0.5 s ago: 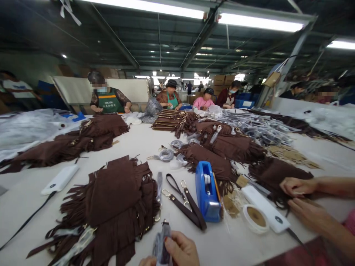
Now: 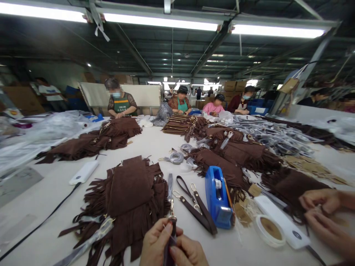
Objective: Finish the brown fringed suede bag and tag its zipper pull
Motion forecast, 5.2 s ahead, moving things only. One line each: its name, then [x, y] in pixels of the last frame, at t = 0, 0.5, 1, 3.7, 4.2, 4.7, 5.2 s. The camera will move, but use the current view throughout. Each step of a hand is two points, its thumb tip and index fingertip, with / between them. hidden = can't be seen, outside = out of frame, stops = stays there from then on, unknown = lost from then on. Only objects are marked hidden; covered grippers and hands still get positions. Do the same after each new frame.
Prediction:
brown fringed suede bag: [129, 196] [129, 196] [129, 196] [133, 201] [136, 208] [140, 211] [131, 217]
coiled plastic-wrapped shoulder strap: [171, 240] [172, 235] [183, 241] hidden hidden hidden hidden
plastic-wrapped wrist strap with gold clasp: [88, 244] [88, 244] [88, 244] [144, 235] [132, 249] [137, 246] [165, 248]
left hand: [173, 221]/[174, 225] [172, 226]/[172, 220] [181, 239]/[181, 225] [135, 228]/[138, 232] [115, 233]/[124, 231] [101, 231]/[114, 218] [101, 203]/[112, 203]
right hand: [172, 249]/[169, 260] [187, 242]/[188, 253] [190, 236]/[188, 234] unknown

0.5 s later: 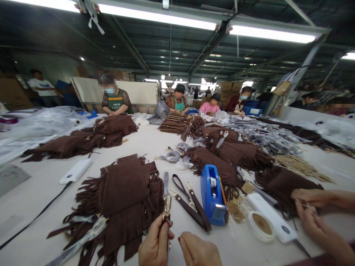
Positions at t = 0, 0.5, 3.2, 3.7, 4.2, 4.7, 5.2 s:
brown fringed suede bag: [125, 196] [125, 196] [128, 199] [131, 207] [135, 210] [126, 216] [113, 222]
coiled plastic-wrapped shoulder strap: [166, 233] [178, 239] hidden hidden hidden hidden outside
plastic-wrapped wrist strap with gold clasp: [78, 244] [78, 244] [138, 234] [126, 248] [132, 246] [160, 246] outside
left hand: [167, 224]/[167, 218] [175, 237]/[177, 223] [129, 227]/[132, 231] [109, 232]/[118, 230] [94, 231]/[107, 218] [94, 202]/[105, 202] [84, 203]/[100, 202]
right hand: [182, 239]/[183, 250] [185, 234]/[183, 231] unknown

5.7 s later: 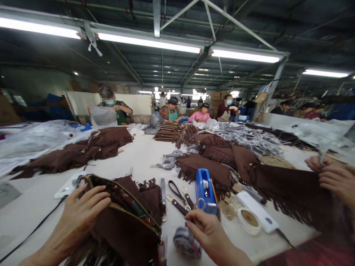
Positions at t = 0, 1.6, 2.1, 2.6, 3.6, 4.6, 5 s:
brown fringed suede bag: [125, 222] hidden [158, 220] [149, 244] outside outside outside
coiled plastic-wrapped shoulder strap: [187, 241] [160, 206] [174, 222] hidden [173, 243] [149, 260] [148, 261]
right hand: [187, 225]/[185, 224] [186, 153]/[185, 163] [174, 198]/[176, 205] [143, 239]/[143, 245] [134, 255]/[132, 262] outside outside

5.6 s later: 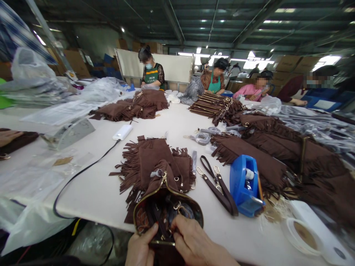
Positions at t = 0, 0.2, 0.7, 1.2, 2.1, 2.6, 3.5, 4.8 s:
brown fringed suede bag: [168, 220] [168, 221] [169, 221] [170, 218] [169, 211] [169, 221] [169, 219] [168, 216]
left hand: [161, 223]/[158, 218] [161, 223]/[158, 218] [162, 222]/[158, 215] [162, 220]/[156, 213] [177, 217]/[177, 223] [175, 220]/[174, 226] [179, 223]/[179, 223] [180, 226]/[185, 227]
right hand: [177, 236]/[172, 233] [177, 241]/[171, 232] [183, 240]/[174, 234] [175, 233]/[173, 232] [177, 216]/[177, 220] [202, 224]/[191, 210] [198, 212]/[194, 210] [186, 221]/[185, 227]

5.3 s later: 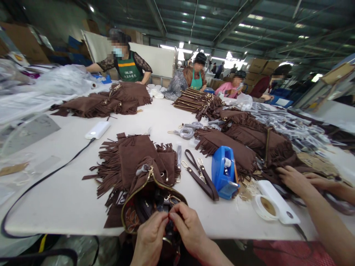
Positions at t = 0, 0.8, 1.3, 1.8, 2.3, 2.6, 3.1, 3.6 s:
brown fringed suede bag: [154, 209] [153, 210] [154, 211] [153, 211] [153, 213] [156, 214] [164, 200] [174, 199]
coiled plastic-wrapped shoulder strap: [169, 218] [169, 218] [169, 218] [169, 218] [169, 218] [169, 218] [171, 216] [182, 197]
left hand: [167, 219]/[172, 220] [166, 217]/[171, 218] [165, 216]/[170, 217] [166, 217]/[171, 218] [164, 219]/[169, 214] [139, 213]/[125, 199] [153, 195]/[150, 181] [157, 187]/[159, 176]
right hand: [172, 214]/[171, 221] [172, 210]/[174, 218] [172, 211]/[174, 219] [172, 210]/[174, 219] [175, 214]/[172, 217] [186, 208]/[184, 201] [181, 197]/[178, 201] [180, 183]/[178, 184]

